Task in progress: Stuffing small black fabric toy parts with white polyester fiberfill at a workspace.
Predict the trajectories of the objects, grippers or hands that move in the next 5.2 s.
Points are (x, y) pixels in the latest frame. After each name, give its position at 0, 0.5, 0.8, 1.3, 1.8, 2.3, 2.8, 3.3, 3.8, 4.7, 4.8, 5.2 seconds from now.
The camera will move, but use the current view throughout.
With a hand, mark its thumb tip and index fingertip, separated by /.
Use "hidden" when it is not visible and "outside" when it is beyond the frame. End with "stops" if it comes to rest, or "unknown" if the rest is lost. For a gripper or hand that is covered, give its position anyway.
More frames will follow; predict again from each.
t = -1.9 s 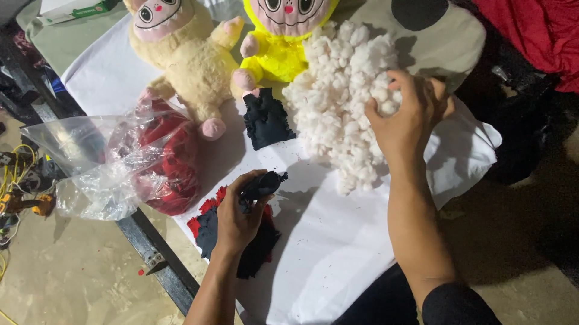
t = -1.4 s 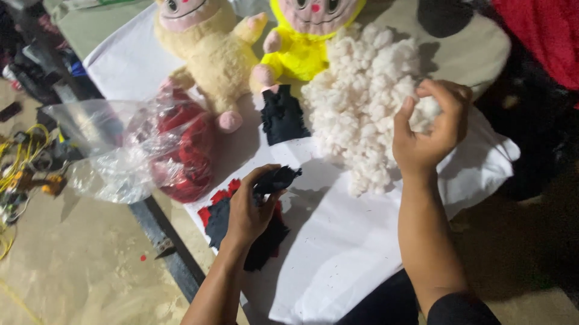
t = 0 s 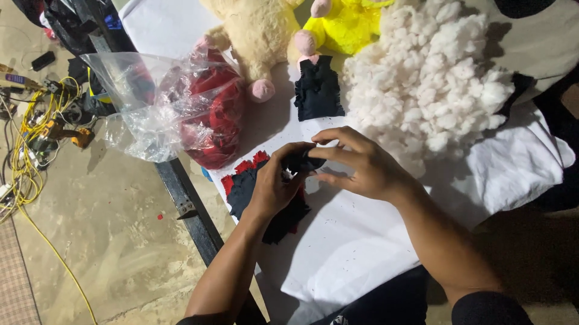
black fabric toy part: (303, 162) (302, 161) (301, 161) (305, 164) (304, 173) (304, 182) (292, 176) (313, 122) (319, 105) (321, 97) (322, 97) (320, 104)
left hand: (310, 171)/(300, 144) (307, 168)/(304, 147) (301, 162)/(300, 145) (291, 160)/(299, 153) (283, 161)/(294, 162) (278, 163)/(289, 171) (278, 157)/(284, 152) (303, 144)/(294, 123) (305, 126)/(302, 115) (308, 121)/(315, 110) (309, 120)/(314, 108) (286, 157)/(277, 134)
right hand: (318, 175)/(308, 154) (318, 168)/(309, 156) (314, 167)/(308, 151) (321, 164)/(319, 149) (327, 152)/(319, 152) (327, 152)/(317, 161) (311, 179)/(304, 165) (330, 136)/(330, 131) (326, 147)/(333, 130) (331, 151)/(327, 132) (331, 149)/(327, 132) (324, 140)/(322, 118)

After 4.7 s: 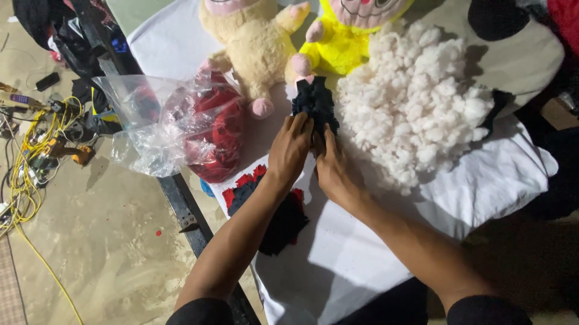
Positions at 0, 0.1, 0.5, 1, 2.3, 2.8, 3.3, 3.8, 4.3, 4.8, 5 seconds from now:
black fabric toy part: (280, 220) (280, 220) (280, 220) (275, 220) (316, 162) (310, 160) (312, 160) (306, 162) (297, 158) (287, 155) (283, 154)
left hand: (304, 134)/(311, 123) (306, 133)/(310, 122) (284, 168)/(276, 147) (263, 218)/(262, 215) (310, 166)/(309, 163) (311, 168)/(306, 165) (313, 168)/(308, 165) (303, 170)/(299, 166) (291, 167)/(289, 160) (283, 162)/(281, 156) (279, 159)/(277, 152)
right hand: (326, 162)/(323, 144) (326, 160)/(323, 144) (320, 151)/(317, 131) (312, 162)/(308, 144) (310, 160)/(324, 170) (311, 164)/(312, 166) (311, 168)/(313, 167) (313, 166)/(315, 164) (326, 157)/(327, 149) (354, 124)/(352, 111) (354, 124)/(358, 107)

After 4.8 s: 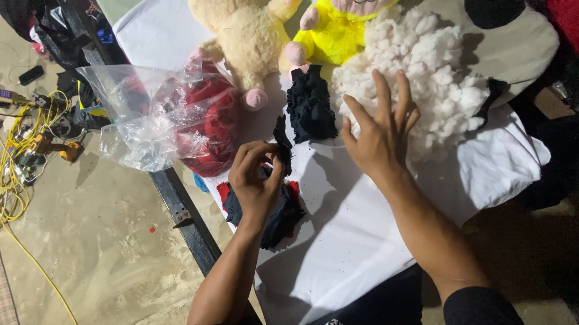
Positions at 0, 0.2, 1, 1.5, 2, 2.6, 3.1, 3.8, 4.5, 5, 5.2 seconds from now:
black fabric toy part: (283, 146) (279, 146) (289, 151) (290, 150) (292, 144) (299, 146) (299, 151) (297, 167) (303, 179) (297, 177) (300, 182)
tuft of white fiberfill: hidden hidden (307, 162) (303, 162) (304, 163) (315, 153) (304, 160) hidden hidden hidden hidden
left hand: (279, 154)/(277, 148) (275, 151)/(273, 143) (285, 154)/(282, 142) (291, 157)/(291, 143) (294, 159)/(295, 148) (288, 156)/(286, 144) (292, 157)/(288, 146) (282, 156)/(286, 134) (293, 160)/(296, 156) (288, 158)/(292, 155) (293, 164)/(299, 163)
right hand: (351, 114)/(349, 101) (351, 115)/(355, 97) (308, 157)/(315, 153) (303, 162)/(295, 153) (304, 157)/(303, 157) (321, 151)/(325, 145) (303, 159)/(311, 150) (311, 163)/(297, 164) (302, 163)/(312, 162) (309, 178)/(301, 169) (312, 189)/(313, 191)

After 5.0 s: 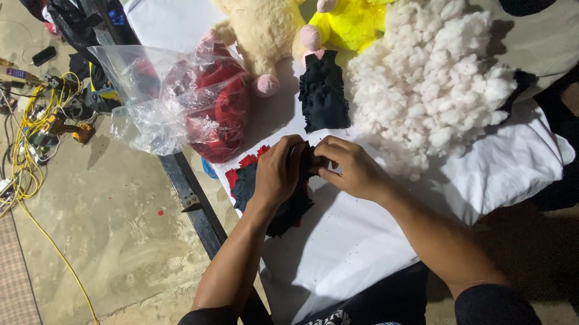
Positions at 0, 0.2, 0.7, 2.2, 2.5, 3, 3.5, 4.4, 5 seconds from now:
black fabric toy part: (308, 166) (311, 171) (315, 181) (312, 181) (314, 179) (316, 177) (318, 178) (314, 176) (317, 181)
left hand: (299, 146)/(304, 143) (304, 152)/(311, 151) (314, 162)/(316, 161) (306, 158)/(310, 159) (306, 160)/(314, 157) (301, 152)/(307, 151) (303, 157)/(311, 154) (303, 153)/(308, 152) (310, 157)/(312, 162)
right hand: (319, 167)/(311, 158) (322, 179)/(323, 180) (312, 203)/(343, 200) (315, 198)/(338, 202) (318, 187)/(348, 193) (309, 182)/(334, 185) (324, 185)/(347, 189) (316, 191)/(328, 193) (321, 197)/(344, 206)

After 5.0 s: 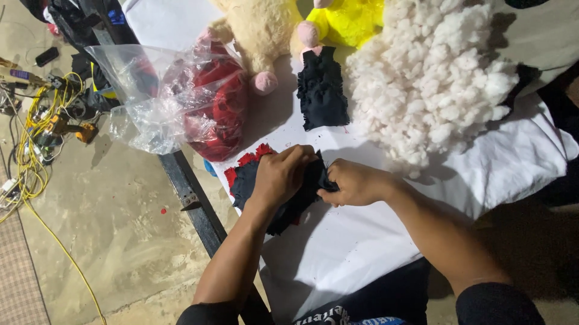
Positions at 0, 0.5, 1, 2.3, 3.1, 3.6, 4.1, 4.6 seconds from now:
black fabric toy part: (314, 179) (311, 181) (310, 136) (299, 144) (288, 140) (292, 138) (301, 134) (314, 135)
tuft of white fiberfill: hidden hidden hidden (510, 77) (333, 152) (323, 159) (314, 158) (327, 160)
left hand: (307, 155)/(309, 159) (316, 158)/(314, 164) (323, 153)/(307, 148) (296, 141)/(293, 143) (282, 138)/(282, 135) (290, 140)/(290, 135) (302, 157)/(306, 147) (314, 156)/(323, 152)
right hand: (319, 195)/(342, 204) (315, 194)/(344, 197) (308, 162)/(324, 164) (507, 93)/(524, 74) (328, 155)/(337, 155) (335, 154)/(321, 148) (319, 155)/(321, 146) (334, 144)/(330, 144)

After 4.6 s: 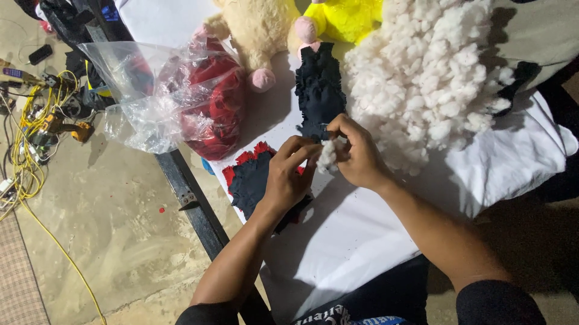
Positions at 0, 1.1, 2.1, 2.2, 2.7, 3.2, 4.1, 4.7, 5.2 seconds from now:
black fabric toy part: (314, 132) (321, 138) (314, 136) (314, 136) (318, 137) (310, 137) (304, 130) (318, 135) (312, 146)
tuft of white fiberfill: (327, 157) (332, 169) (317, 166) (319, 169) (322, 167) (314, 160) (316, 151) (325, 152) (313, 145)
left hand: (314, 153)/(323, 149) (319, 157)/(330, 158) (306, 150)/(313, 152) (307, 149)/(316, 147) (309, 151)/(318, 150) (304, 149)/(311, 148) (307, 148)/(315, 145) (314, 153)/(325, 148) (302, 145)/(311, 145)
right hand: (334, 141)/(330, 142) (319, 150)/(329, 140) (323, 154)/(322, 131) (326, 155)/(322, 135) (326, 145)/(328, 140) (313, 166)/(314, 134) (330, 143)/(322, 135) (329, 147)/(329, 133) (323, 140)/(324, 137)

